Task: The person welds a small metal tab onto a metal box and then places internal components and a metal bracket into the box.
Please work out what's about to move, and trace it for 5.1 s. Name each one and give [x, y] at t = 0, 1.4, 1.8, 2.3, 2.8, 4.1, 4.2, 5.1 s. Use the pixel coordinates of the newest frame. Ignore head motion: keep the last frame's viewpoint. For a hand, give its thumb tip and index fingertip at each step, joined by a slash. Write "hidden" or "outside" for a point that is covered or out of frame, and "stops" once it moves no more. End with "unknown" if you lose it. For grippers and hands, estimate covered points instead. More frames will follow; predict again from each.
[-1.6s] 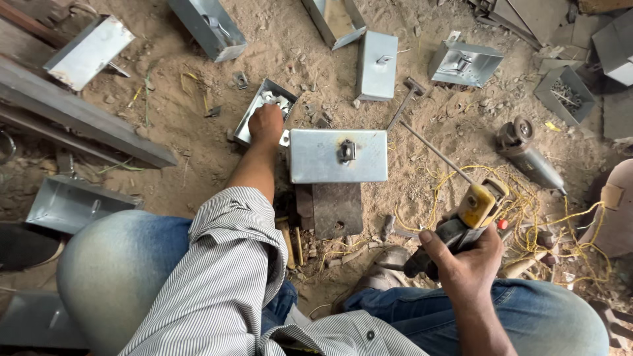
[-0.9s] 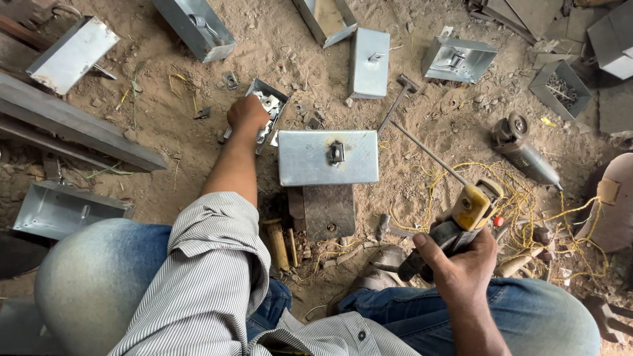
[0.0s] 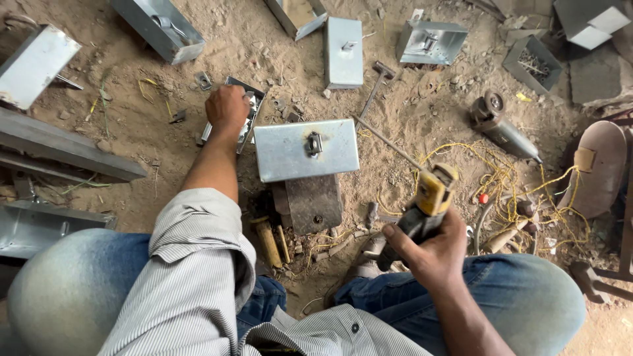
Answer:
yellow and black welding electrode holder: [423, 211] [385, 228] [380, 231] [383, 234] [381, 232] [393, 240] [389, 241] [362, 237]
small metal tab with a hole: hidden [293, 200] [299, 205] [308, 210] hidden [275, 187] [276, 186] [284, 184]
left hand: [246, 101]/[242, 102] [291, 210]/[299, 208] [291, 211]/[303, 209] [302, 213]/[293, 199] [296, 214]/[295, 208] [285, 195]/[279, 195] [287, 195]/[283, 195] [285, 196]/[288, 199]
right hand: [389, 231]/[411, 212] [359, 242]/[379, 221] [354, 248]/[376, 230] [357, 247]/[378, 235] [353, 249]/[379, 229] [359, 253]/[383, 232] [358, 258]/[377, 234] [336, 263]/[357, 233]

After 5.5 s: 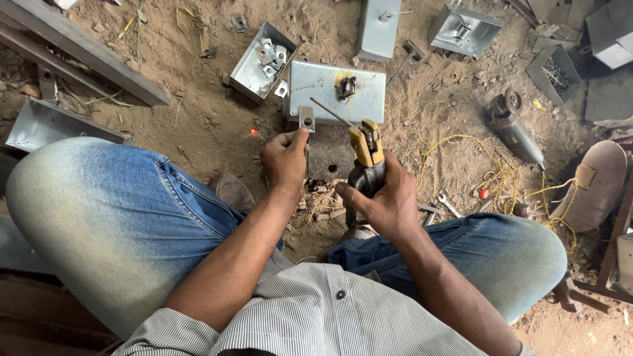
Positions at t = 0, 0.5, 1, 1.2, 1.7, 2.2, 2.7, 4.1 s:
yellow and black welding electrode holder: [369, 164] [366, 166] [369, 167] [368, 167] [371, 164] [369, 168] [381, 168] [376, 167]
left hand: [304, 132]/[305, 141] [305, 132]/[306, 141] [306, 131]/[307, 141] [305, 130]/[307, 141] [305, 132]/[307, 142] [305, 132]/[307, 144] [305, 133]/[306, 139] [346, 169]/[359, 181]
right hand: [339, 187]/[363, 168] [336, 190]/[360, 169] [341, 188]/[364, 170] [339, 189]/[362, 170] [343, 189]/[363, 172] [340, 187]/[373, 156] [350, 186]/[372, 169] [353, 187]/[373, 158]

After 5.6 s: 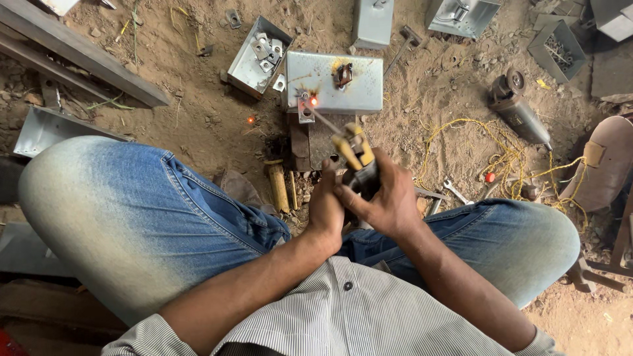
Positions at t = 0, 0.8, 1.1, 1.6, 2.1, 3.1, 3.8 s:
yellow and black welding electrode holder: [360, 168] [349, 178] [343, 175] [344, 171] [348, 170] [351, 171] [367, 169]
left hand: [322, 168]/[349, 174] [311, 171]/[338, 168] [319, 173]/[333, 160] [315, 176]/[338, 175] [342, 183]/[336, 162] [321, 168]/[350, 174] [327, 162]/[349, 181]
right hand: [338, 188]/[361, 164] [330, 198]/[347, 167] [328, 197]/[350, 160] [325, 194]/[347, 164] [329, 194]/[355, 164] [329, 190]/[351, 161] [347, 183]/[364, 163]

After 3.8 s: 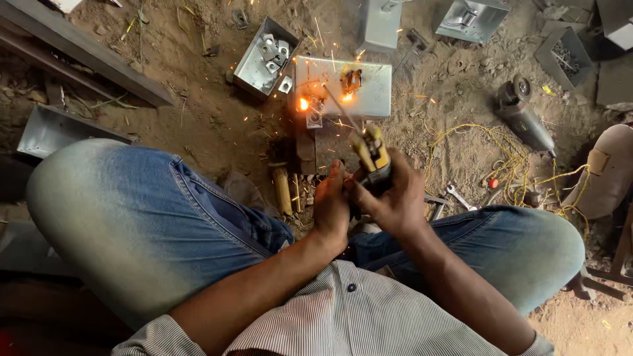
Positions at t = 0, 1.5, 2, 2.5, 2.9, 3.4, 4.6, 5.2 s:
yellow and black welding electrode holder: [373, 168] [463, 124] [466, 96] [412, 116] [399, 117] [388, 122] [386, 125] [381, 125]
small metal tab with a hole: hidden outside [337, 44] [340, 48] stops
left hand: [332, 160]/[354, 180] outside [345, 30]/[353, 26] [343, 40]/[348, 28] [340, 42]/[344, 30] [343, 40]/[345, 29] [341, 35]/[344, 22] [339, 45]/[345, 31]
right hand: [352, 182]/[370, 162] [448, 121]/[445, 125] [438, 97]/[440, 103] [387, 116]/[400, 120] [372, 119]/[388, 118] [359, 126]/[379, 125] [359, 130]/[375, 128] [356, 132]/[373, 129]

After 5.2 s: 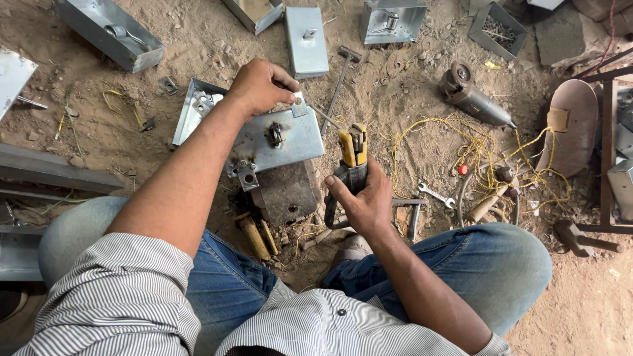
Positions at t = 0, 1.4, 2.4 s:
yellow and black welding electrode holder: [352, 167] [352, 167] [372, 162]
left hand: [294, 101]/[295, 88] [291, 63]/[291, 81] [286, 72]/[289, 76]
right hand: [331, 181]/[346, 171] [329, 179]/[345, 171] [349, 170]/[363, 162]

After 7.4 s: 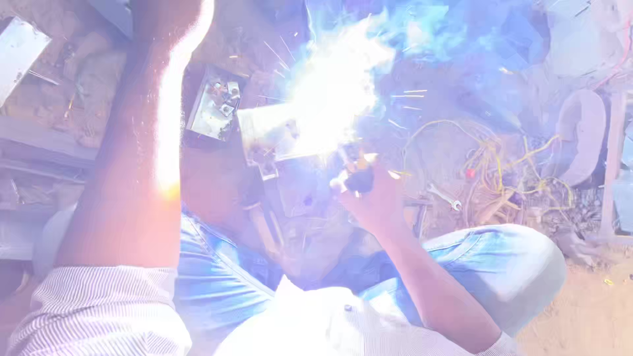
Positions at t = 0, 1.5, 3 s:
yellow and black welding electrode holder: [356, 172] [370, 147] [384, 145]
right hand: [336, 182]/[355, 168] [360, 159]/[370, 149] [397, 50]/[399, 40]

